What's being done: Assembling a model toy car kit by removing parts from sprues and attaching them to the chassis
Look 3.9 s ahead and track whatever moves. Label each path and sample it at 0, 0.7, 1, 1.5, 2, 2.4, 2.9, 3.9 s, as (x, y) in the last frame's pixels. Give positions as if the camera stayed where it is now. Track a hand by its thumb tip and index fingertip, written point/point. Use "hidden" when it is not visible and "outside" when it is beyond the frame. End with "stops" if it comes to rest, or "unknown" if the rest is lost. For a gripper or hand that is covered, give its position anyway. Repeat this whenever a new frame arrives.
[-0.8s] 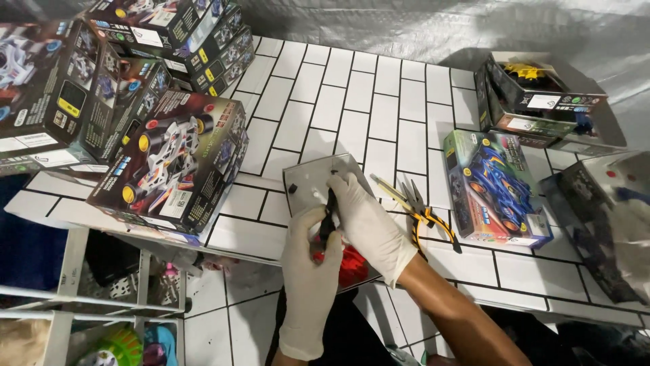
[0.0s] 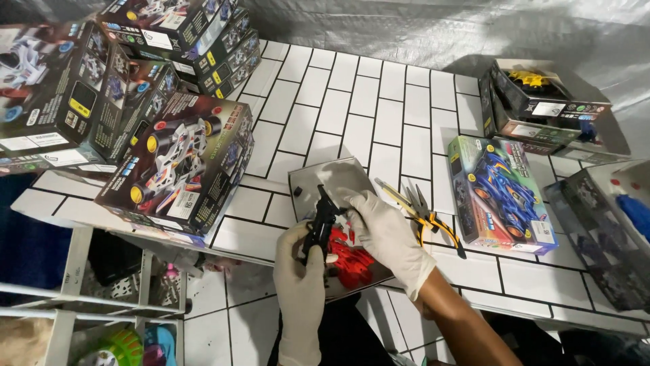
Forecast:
black toy car chassis: (322, 224) (324, 225) (342, 223) (340, 220) (339, 221) (339, 221) (344, 222) (335, 239)
model kit box with blue car on the lid: (340, 226) (340, 226) (340, 226) (340, 226) (336, 232) (335, 230) (342, 234) (325, 227)
left hand: (314, 253)/(311, 229) (308, 254)/(308, 232) (330, 257)/(327, 234) (312, 246)/(299, 228) (313, 246)/(300, 228) (309, 246)/(296, 225) (313, 243)/(298, 222) (284, 266)/(273, 224)
right hand: (362, 217)/(343, 196) (357, 219)/(353, 203) (353, 213)/(355, 183) (352, 193)/(344, 172) (337, 177)/(332, 163) (343, 166)/(333, 167) (333, 174)/(330, 178) (332, 137)/(341, 148)

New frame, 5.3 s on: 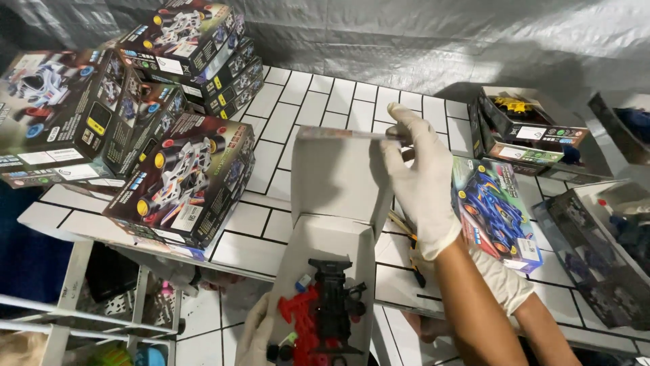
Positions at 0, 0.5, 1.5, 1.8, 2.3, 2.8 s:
model kit box with blue car on the lid: (327, 266) (322, 234) (325, 249) (325, 248) (316, 244) (316, 243)
right hand: (378, 157)/(372, 140) (355, 292)/(355, 269) (357, 312)/(361, 278) (357, 303)/(363, 273) (353, 293)/(375, 253) (361, 300)/(364, 262)

